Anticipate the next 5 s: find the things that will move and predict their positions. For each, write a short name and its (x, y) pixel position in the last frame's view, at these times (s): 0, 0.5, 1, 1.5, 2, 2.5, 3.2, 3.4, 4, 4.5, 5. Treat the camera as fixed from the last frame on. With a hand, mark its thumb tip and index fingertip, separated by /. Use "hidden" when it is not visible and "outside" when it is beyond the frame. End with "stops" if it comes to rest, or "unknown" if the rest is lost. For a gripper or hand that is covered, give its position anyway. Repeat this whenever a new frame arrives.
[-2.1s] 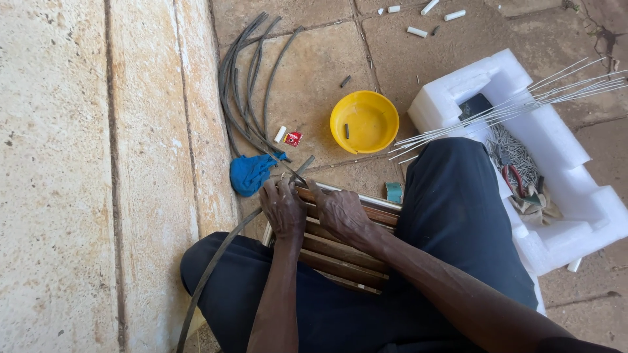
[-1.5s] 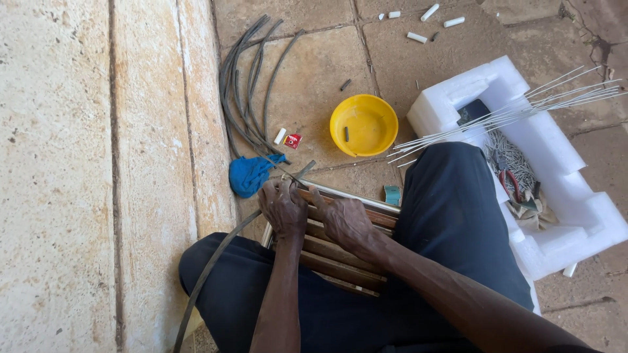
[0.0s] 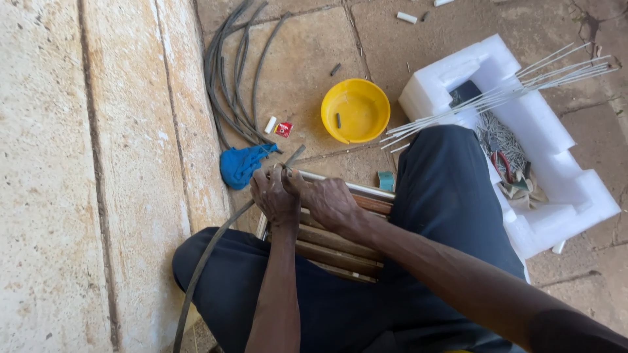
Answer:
hacksaw blade: (275, 165) (282, 163) (277, 160) hidden hidden hidden (267, 155) (271, 159) (267, 154) (270, 154) (278, 161)
long grey rubber hose: (209, 250) (209, 248) (220, 235) (221, 233) (220, 237) (210, 252) (213, 243) (211, 245) (216, 240) (211, 246) (215, 242)
right hand: (311, 197)/(297, 175) (315, 197)/(304, 183) (301, 188)/(302, 191) (293, 181)/(289, 177) (291, 178)/(280, 164) (290, 180)/(282, 169) (295, 191)/(291, 179) (315, 193)/(303, 178) (316, 189)/(302, 174) (313, 192)/(299, 179) (313, 191)/(298, 177)

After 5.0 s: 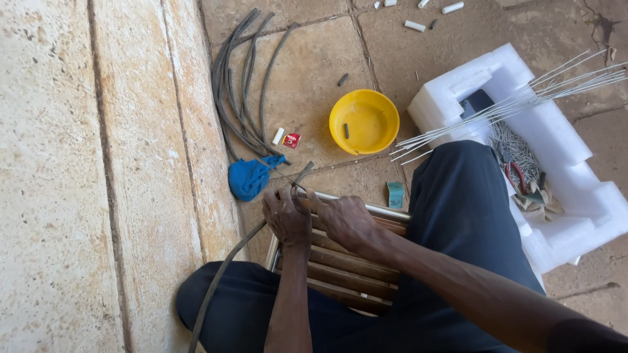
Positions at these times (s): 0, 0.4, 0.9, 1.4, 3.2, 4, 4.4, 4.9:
hacksaw blade: (289, 179) (282, 171) (280, 171) (286, 174) (325, 152) (295, 176) (295, 181) (301, 185)
long grey rubber hose: (226, 264) (224, 260) (224, 262) (228, 256) (251, 206) (247, 267) (243, 270) (248, 260)
wooden slatted stool with metal frame: (336, 258) (336, 258) (336, 258) (336, 258) (347, 242) (348, 252) stops
left hand: (293, 185)/(290, 190) (294, 184)/(289, 194) (295, 183)/(290, 189) (294, 183)/(290, 187) (256, 221)/(252, 219) (314, 197)/(308, 205) stops
right hand: (324, 211)/(309, 195) (323, 212)/(308, 194) (316, 209)/(305, 197) (331, 216)/(315, 194) (356, 195)/(364, 191) (338, 216)/(327, 201) (340, 224)/(329, 206) (346, 226)/(334, 209)

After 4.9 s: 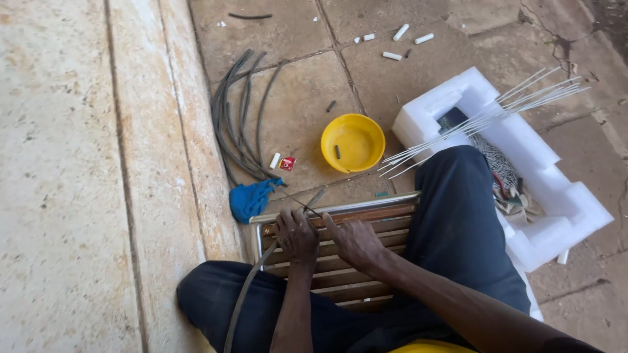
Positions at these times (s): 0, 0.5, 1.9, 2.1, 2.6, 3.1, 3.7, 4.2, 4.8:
long grey rubber hose: (252, 273) (257, 264) (247, 279) (243, 282) (254, 269) (257, 264) (253, 274) (250, 275) (248, 276)
right hand: (339, 236)/(328, 221) (339, 233)/(324, 217) (317, 219)/(315, 216) (343, 229)/(330, 219) (340, 232)/(333, 224) (326, 227)/(317, 217) (340, 231)/(330, 220) (336, 238)/(333, 229) (346, 235)/(340, 229)

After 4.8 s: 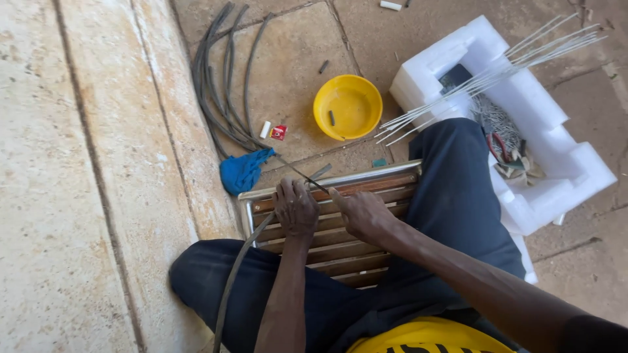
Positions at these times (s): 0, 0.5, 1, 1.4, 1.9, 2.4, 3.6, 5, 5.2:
hacksaw blade: (300, 174) (296, 175) (289, 171) (274, 167) (291, 169) (287, 170) (295, 173) (323, 187) (342, 158)
long grey rubber hose: (240, 256) (248, 250) (256, 239) (249, 244) (247, 248) (247, 248) (253, 252) (248, 253) (248, 250)
left hand: (306, 183)/(302, 192) (302, 183)/(296, 191) (301, 181)/(295, 188) (298, 184)/(289, 189) (302, 184)/(297, 194) stops
right hand: (342, 210)/(336, 203) (326, 204)/(331, 209) (323, 202)/(317, 196) (309, 197)/(307, 195) (321, 200)/(317, 199) (322, 205)/(321, 202) (327, 200)/(321, 197) (365, 218)/(360, 215) (382, 200)/(374, 197)

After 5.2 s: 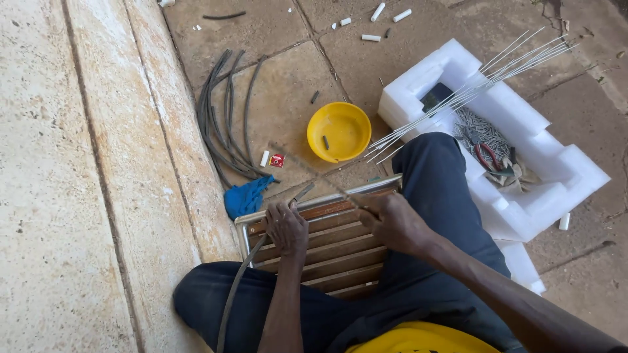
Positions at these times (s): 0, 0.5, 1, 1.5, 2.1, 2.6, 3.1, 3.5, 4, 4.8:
hacksaw blade: (319, 176) (289, 172) (290, 173) (294, 159) (298, 167) (299, 148) (272, 141) (273, 147) (273, 150) (280, 175)
long grey rubber hose: (242, 270) (248, 271) (258, 270) (250, 253) (233, 227) (240, 223) (231, 247) (233, 237) (249, 259) (259, 272)
left hand: (292, 202)/(289, 213) (302, 191)/(299, 191) (314, 195)/(307, 194) (323, 186)/(318, 185) (297, 170)/(288, 169) (305, 162)/(299, 161) (301, 165)/(298, 162) (298, 167)/(294, 163) (304, 181)/(306, 178) (300, 199)/(299, 194)
right hand: (358, 212)/(352, 210) (339, 211)/(336, 208) (345, 213)/(340, 210) (333, 193)/(339, 197) (346, 206)/(352, 215) (344, 189)/(351, 202) (330, 180)/(341, 191) (327, 181)/(337, 197) (324, 189)/(339, 204) (319, 208)/(336, 223)

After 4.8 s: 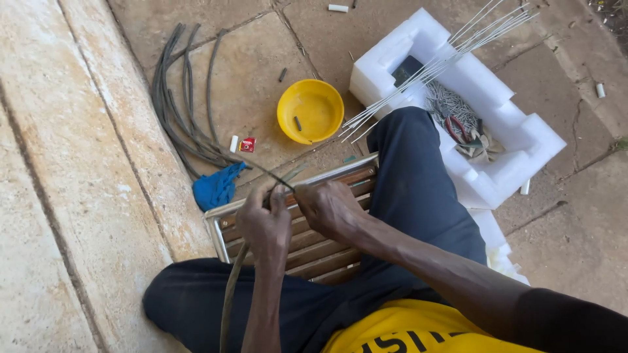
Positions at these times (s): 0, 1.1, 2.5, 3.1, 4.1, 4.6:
hacksaw blade: (250, 163) (279, 147) (251, 151) (265, 161) (355, 99) (340, 51)
long grey rubber hose: (235, 270) (260, 265) (294, 235) hidden (310, 254) (275, 244)
left hand: (274, 188)/(273, 183) (319, 214)/(312, 203) (288, 218)/(306, 228) (310, 230)/(306, 237) (298, 168)/(312, 176) (283, 166)/(282, 194)
right hand: (296, 196)/(315, 210) (303, 188)/(319, 201) (279, 197)/(293, 202) (295, 201)/(308, 210) (332, 110)/(333, 121) (342, 57)/(338, 81)

